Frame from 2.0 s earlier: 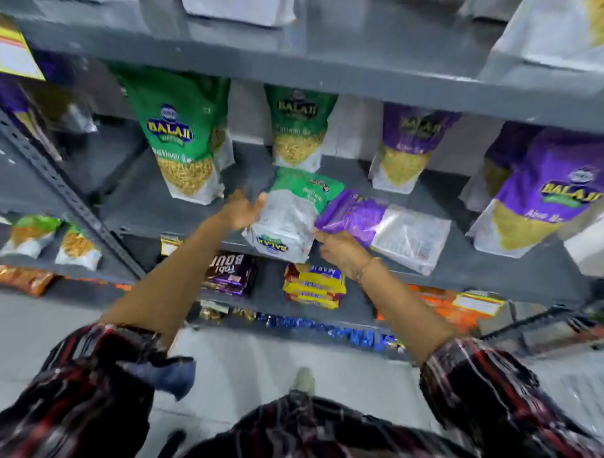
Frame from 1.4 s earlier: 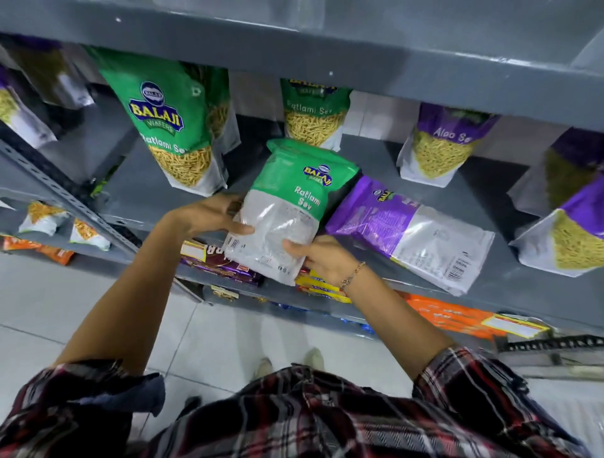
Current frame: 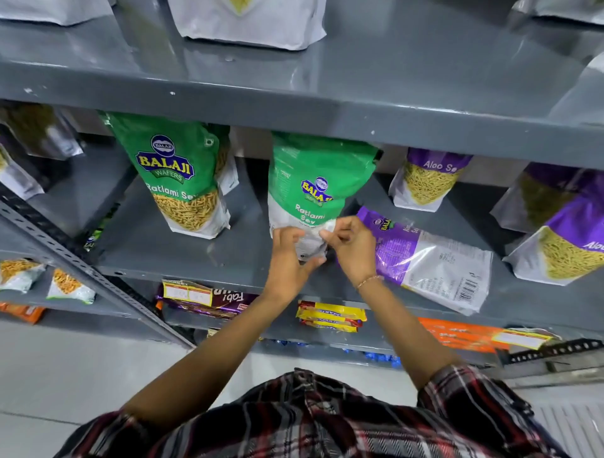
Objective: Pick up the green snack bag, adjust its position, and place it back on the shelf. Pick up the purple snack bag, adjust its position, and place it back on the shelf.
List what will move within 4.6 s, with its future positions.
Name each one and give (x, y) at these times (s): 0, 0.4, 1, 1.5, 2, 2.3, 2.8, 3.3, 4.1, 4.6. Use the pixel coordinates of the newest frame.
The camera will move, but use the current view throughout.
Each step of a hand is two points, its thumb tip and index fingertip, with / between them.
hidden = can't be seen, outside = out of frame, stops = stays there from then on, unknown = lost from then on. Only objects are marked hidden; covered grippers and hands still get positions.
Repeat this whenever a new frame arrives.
purple Balaji Aloo Sev bag: (425, 260) (425, 260) (425, 260) (425, 260) (416, 250) (443, 219) (463, 205) (472, 212) (457, 205) (463, 236)
left hand: (324, 259)/(303, 237) (288, 241)/(281, 220) (267, 218)/(269, 209) (404, 283)/(400, 294) (405, 263)/(400, 262) (424, 229)/(418, 228) (430, 208)/(420, 199) (460, 267)/(441, 242) (430, 255)/(414, 214) (422, 276)/(413, 246)
right hand: (321, 232)/(333, 228) (298, 238)/(304, 236) (317, 225)/(330, 206) (446, 234)/(454, 246) (447, 251)/(448, 257) (460, 251)/(455, 235) (460, 236)/(474, 223) (445, 272)/(458, 261) (447, 256)/(457, 226) (447, 286)/(460, 256)

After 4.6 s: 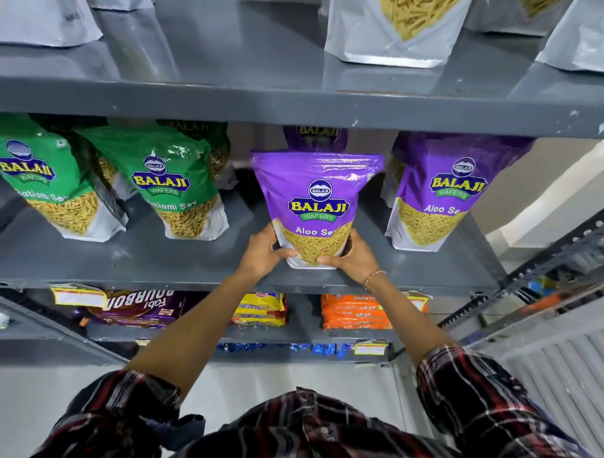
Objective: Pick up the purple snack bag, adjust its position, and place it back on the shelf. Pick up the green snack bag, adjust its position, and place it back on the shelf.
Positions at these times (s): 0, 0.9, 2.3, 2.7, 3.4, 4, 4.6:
green Balaji Ratlami Sev bag: (170, 184) (170, 184) (170, 184) (170, 184) (165, 186) (151, 222) (137, 228)
purple Balaji Aloo Sev bag: (315, 210) (314, 223) stops
left hand: (297, 252)/(290, 226) (385, 265)/(387, 252) (400, 276)/(390, 262) (210, 260)/(207, 260) (161, 229)/(160, 213) (153, 264)/(148, 243) (142, 271)/(134, 242)
right hand: (314, 258)/(334, 232) (454, 245)/(463, 243) (457, 286)/(457, 289) (247, 293)/(248, 295) (189, 236)/(217, 218) (185, 267)/(212, 245) (186, 272)/(214, 249)

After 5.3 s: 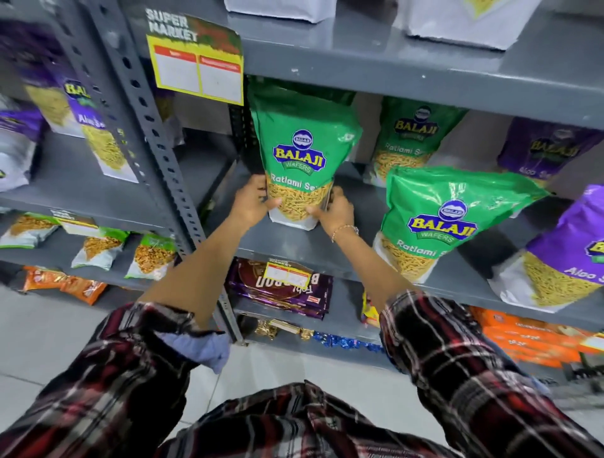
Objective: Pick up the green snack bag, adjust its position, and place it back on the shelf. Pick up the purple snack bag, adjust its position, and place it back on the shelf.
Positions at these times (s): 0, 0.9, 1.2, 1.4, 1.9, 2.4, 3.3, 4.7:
green Balaji Ratlami Sev bag: (439, 225) (439, 225) (439, 225) (439, 225) (439, 225) (439, 225) (434, 222) (481, 236)
purple Balaji Aloo Sev bag: (571, 253) (571, 253) (571, 253) (571, 253) (571, 253) (571, 253) (571, 253) (590, 248)
green Balaji Ratlami Sev bag: (300, 159) (285, 184) (283, 185) (286, 184) (285, 184) (281, 189) stops
left hand: (280, 203)/(268, 187) (274, 243)/(251, 206) (285, 250)/(267, 218) (282, 251)/(267, 221) (282, 252)/(265, 220) (378, 274)/(361, 243) (404, 274)/(381, 243) (547, 300)/(513, 267)
right hand: (307, 210)/(326, 198) (290, 217)/(331, 192) (330, 155)/(336, 137) (336, 142)/(337, 125) (280, 132)/(290, 120) (431, 171)/(440, 150) (482, 185)/(494, 158) outside

